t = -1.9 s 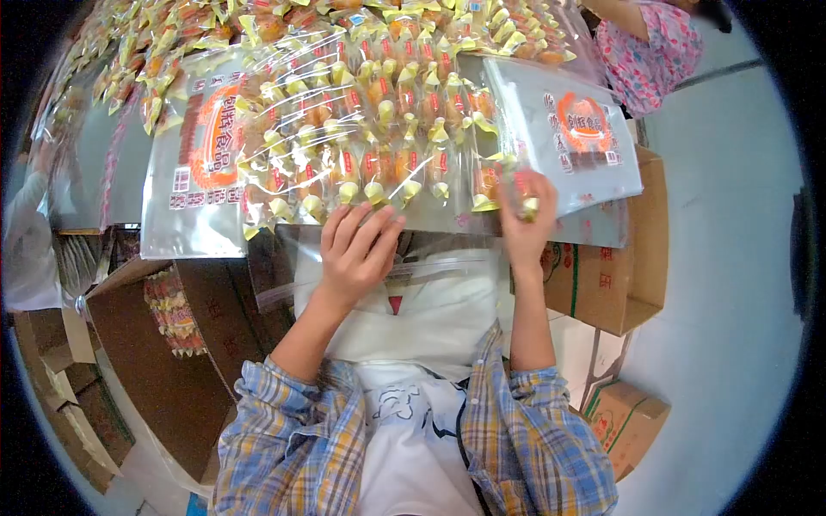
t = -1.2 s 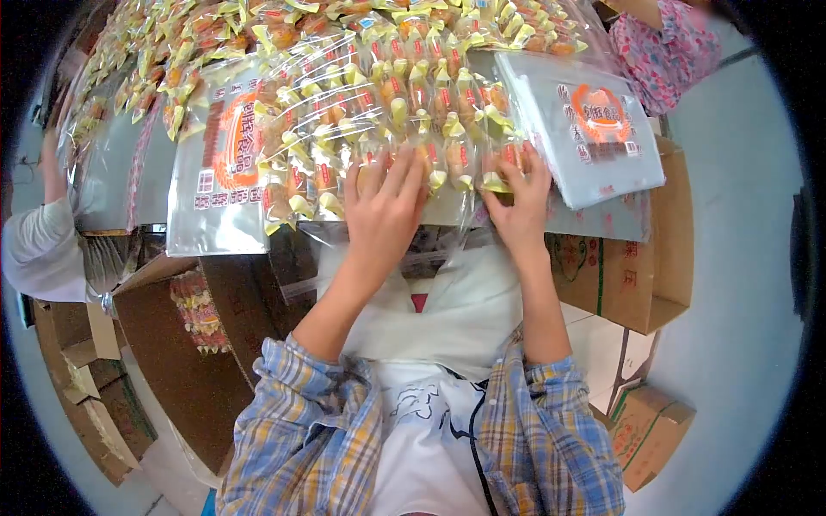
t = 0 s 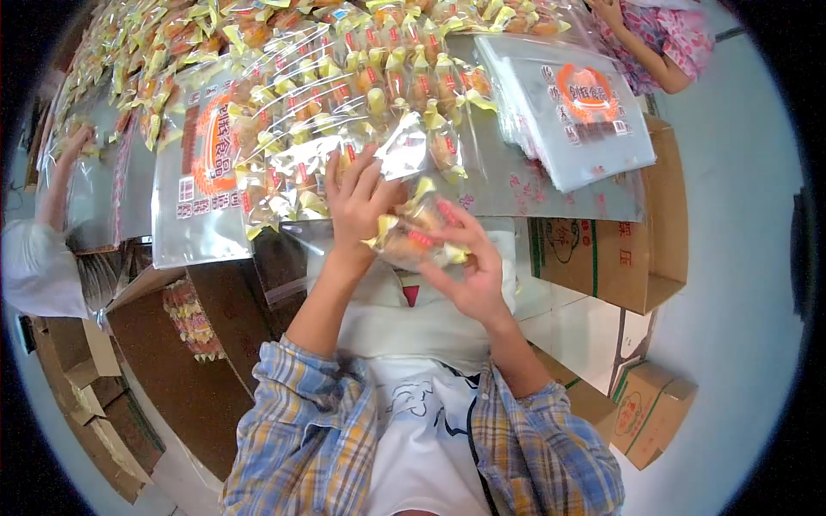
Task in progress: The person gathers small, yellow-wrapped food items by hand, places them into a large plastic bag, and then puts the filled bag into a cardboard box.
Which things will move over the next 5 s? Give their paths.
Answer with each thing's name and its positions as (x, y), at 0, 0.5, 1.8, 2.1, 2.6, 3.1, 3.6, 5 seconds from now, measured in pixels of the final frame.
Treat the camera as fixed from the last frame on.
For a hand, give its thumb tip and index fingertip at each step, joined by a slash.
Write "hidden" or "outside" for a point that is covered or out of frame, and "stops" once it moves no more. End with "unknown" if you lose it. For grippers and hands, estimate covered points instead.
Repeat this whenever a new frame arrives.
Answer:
large clear plastic bag filled with snacks: (355, 135) (354, 138) (357, 142) (356, 140) (357, 137) (354, 136) (333, 127) (345, 132)
pair of yellow-wrapped snack cakes: (419, 230) (422, 205) (426, 170) (424, 164) (425, 155) (406, 150) (384, 143) (392, 147)
left hand: (396, 186)/(405, 159) (397, 187)/(401, 158) (380, 179)/(378, 151) (384, 177)/(387, 148) (387, 175)/(390, 150) (358, 196)/(359, 157) (350, 202)/(347, 174) (339, 188)/(318, 170)
right hand: (420, 269)/(431, 230) (405, 234)/(440, 192) (406, 192)/(426, 146) (408, 190)/(418, 156) (406, 178)/(406, 148) (387, 182)/(383, 152) (377, 185)/(380, 152) (378, 179)/(380, 153)

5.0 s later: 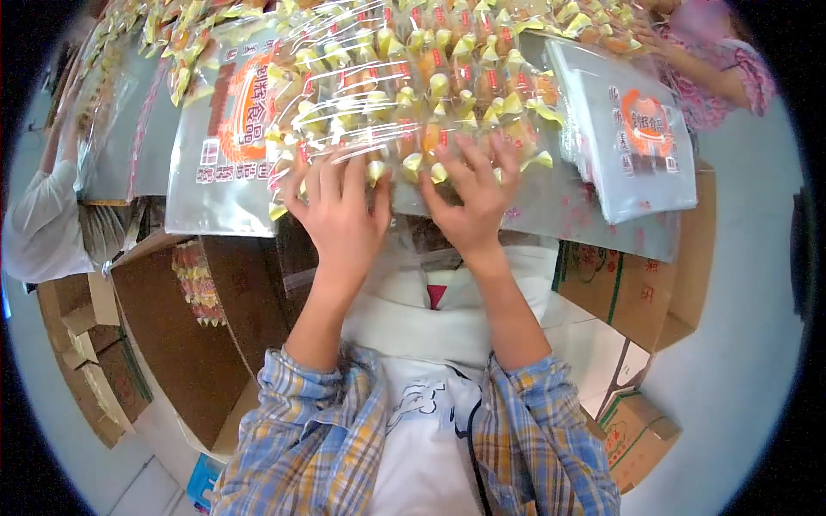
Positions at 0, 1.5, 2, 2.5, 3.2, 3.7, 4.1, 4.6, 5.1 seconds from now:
large clear plastic bag filled with snacks: (400, 119) (412, 108) (414, 109) (411, 107) (401, 114) (395, 113) stops
yellow-wrapped snack cake: (545, 88) (545, 88) (545, 88) (557, 201) (498, 204) (517, 182) (524, 209) (534, 214) (537, 213)
left hand: (384, 180)/(363, 156) (417, 177)/(424, 136) (449, 172)/(467, 128) (494, 163)/(516, 116) (471, 166)/(485, 135) (473, 178)/(482, 149) (494, 163)/(525, 129) (506, 169)/(525, 145) (508, 176)/(520, 151)
right hand: (427, 176)/(436, 150) (476, 166)/(474, 127) (570, 121)/(564, 82) (553, 235)/(584, 183) (500, 238)/(507, 194) (513, 226)/(530, 175) (512, 236)/(535, 195) (516, 235)/(556, 203) (514, 233)/(565, 194)

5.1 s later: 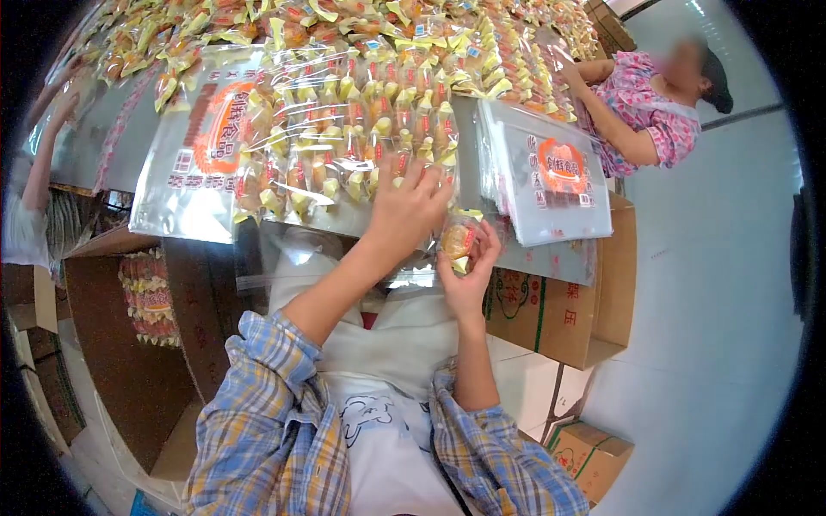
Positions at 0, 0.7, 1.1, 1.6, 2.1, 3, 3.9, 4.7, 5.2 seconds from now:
large clear plastic bag filled with snacks: (348, 146) (355, 152) (353, 151) (355, 149) (357, 151) (364, 150) (367, 155) stops
yellow-wrapped snack cake: (460, 241) (453, 234) (476, 272) (475, 270) (463, 287) (477, 239) (467, 223) (478, 213) (471, 224)
yellow-wrapped snack cake: hidden hidden (438, 209) (452, 240) (436, 270) (447, 220) (446, 210) (443, 196) (450, 190)
left hand: (434, 204)/(445, 183) (430, 211)/(452, 172) (431, 232)/(445, 195) (433, 271)/(458, 246) (438, 296)/(439, 242) (417, 215)/(430, 189) (430, 235)/(444, 199) (426, 209)/(445, 183) (426, 210)/(427, 169)
right hand: (439, 254)/(482, 220) (445, 258)/(461, 218) (457, 293)/(475, 256) (448, 282)/(454, 250) (434, 301)/(448, 274) (455, 249)/(461, 218) (453, 233)/(457, 205) (460, 217)/(465, 212) (454, 229)/(463, 211)

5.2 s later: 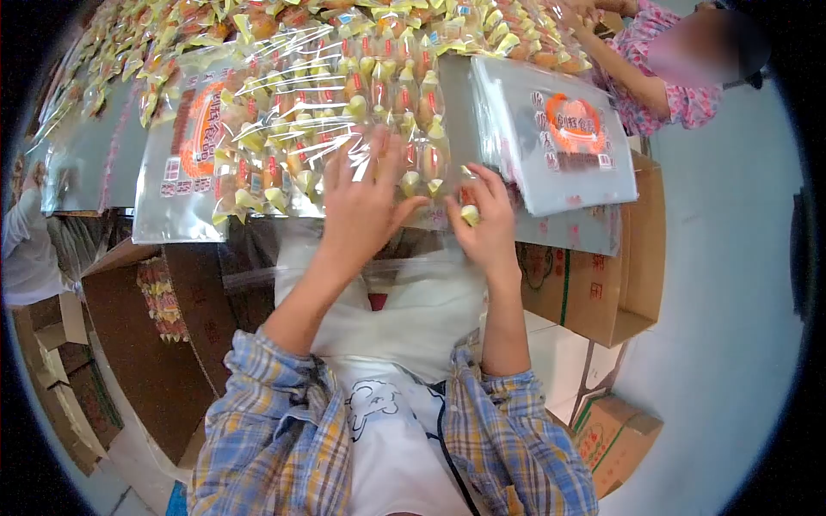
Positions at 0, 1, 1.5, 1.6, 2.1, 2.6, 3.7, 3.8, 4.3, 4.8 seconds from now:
large clear plastic bag filled with snacks: (336, 133) (315, 136) (303, 136) (301, 132) (308, 133) (323, 140) (335, 133) stops
yellow-wrapped snack cake: (466, 196) (380, 208) (349, 197) (349, 190) (375, 180) (361, 195) (371, 167) (372, 166) hidden hidden
left hand: (411, 186)/(404, 140) (331, 181)/(340, 155) (323, 187)/(330, 163) (319, 180)/(325, 156) (313, 179)/(315, 160) (332, 183)/(340, 141) (330, 173)/(322, 136) (329, 178)/(324, 138) (345, 192)/(349, 147) (361, 178)/(357, 145)
right hand: (448, 203)/(457, 183) (377, 222)/(390, 176) (346, 224)/(345, 180) (354, 214)/(352, 176) (373, 201)/(364, 173) (362, 204)/(339, 188) (363, 179)/(360, 142) (370, 177)/(360, 147) (372, 173)/(366, 148) (380, 153)/(383, 133)

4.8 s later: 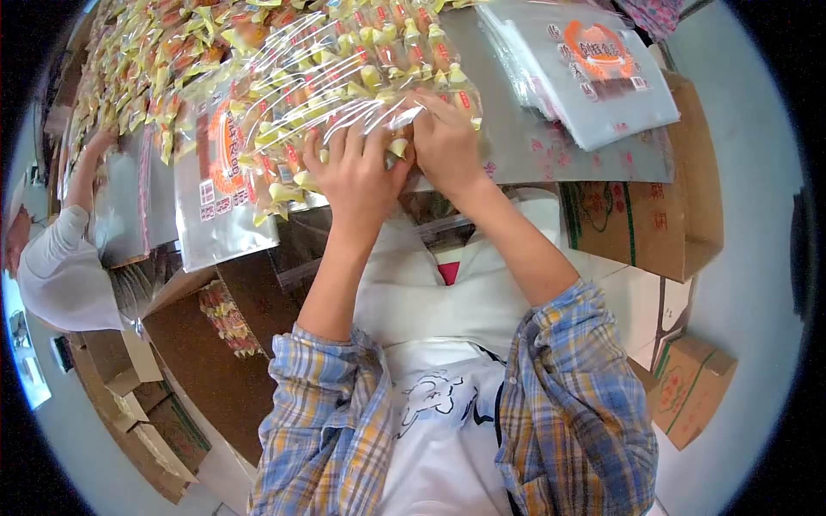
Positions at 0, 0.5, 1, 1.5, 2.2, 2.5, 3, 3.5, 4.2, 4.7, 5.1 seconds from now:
large clear plastic bag filled with snacks: (364, 110) (357, 111) (339, 115) (345, 117) (341, 118) (341, 119) (328, 112) (323, 115) (349, 104) (354, 107) (362, 102)
left hand: (399, 147)/(385, 115) (396, 136)/(377, 113) (394, 136)/(382, 104) (415, 127)/(414, 94) (428, 133)/(423, 95) (430, 135)/(430, 93) (335, 170)/(319, 128) (337, 183)/(324, 142) (325, 227)/(283, 201) (328, 243)/(307, 220) (319, 250)/(309, 221)
right hand: (412, 118)/(408, 97) (427, 130)/(412, 112) (440, 150)/(415, 133) (469, 133)/(453, 108) (479, 131)/(479, 113) (479, 130)/(481, 107) (377, 170)/(364, 124) (373, 157)/(353, 124) (365, 173)/(340, 141) (337, 215)/(314, 187) (308, 196)/(293, 179)

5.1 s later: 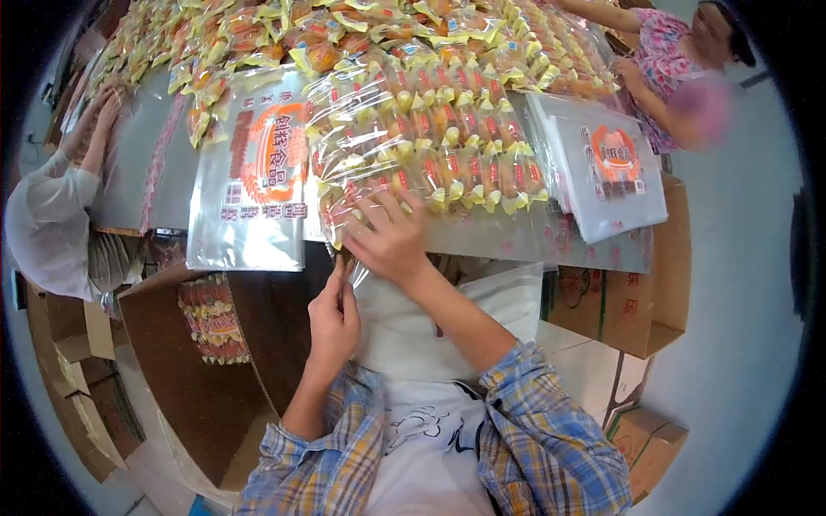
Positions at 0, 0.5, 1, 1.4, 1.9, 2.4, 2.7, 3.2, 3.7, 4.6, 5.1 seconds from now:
large clear plastic bag filled with snacks: (423, 161) (436, 166) (441, 159) (460, 177) (441, 180) (423, 185) (427, 187) (423, 190) (432, 185) (428, 194) (426, 191)
left hand: (345, 287)/(341, 256) (341, 293)/(330, 276) (380, 209)/(356, 163) (415, 276)/(420, 260) (492, 245)/(506, 203) (502, 226)/(514, 201) (490, 257)/(498, 214) (331, 257)/(309, 240) (329, 288)/(322, 260) (323, 316)/(343, 302) (324, 320)/(343, 306)
right hand: (349, 233)/(343, 214) (391, 244)/(382, 197) (385, 211)/(379, 173) (452, 262)/(455, 235) (528, 239)/(536, 208) (522, 255)/(526, 228) (537, 240)/(539, 228) (397, 285)/(382, 257) (354, 247)/(347, 220) (350, 343)/(349, 332) (345, 332)/(343, 325)

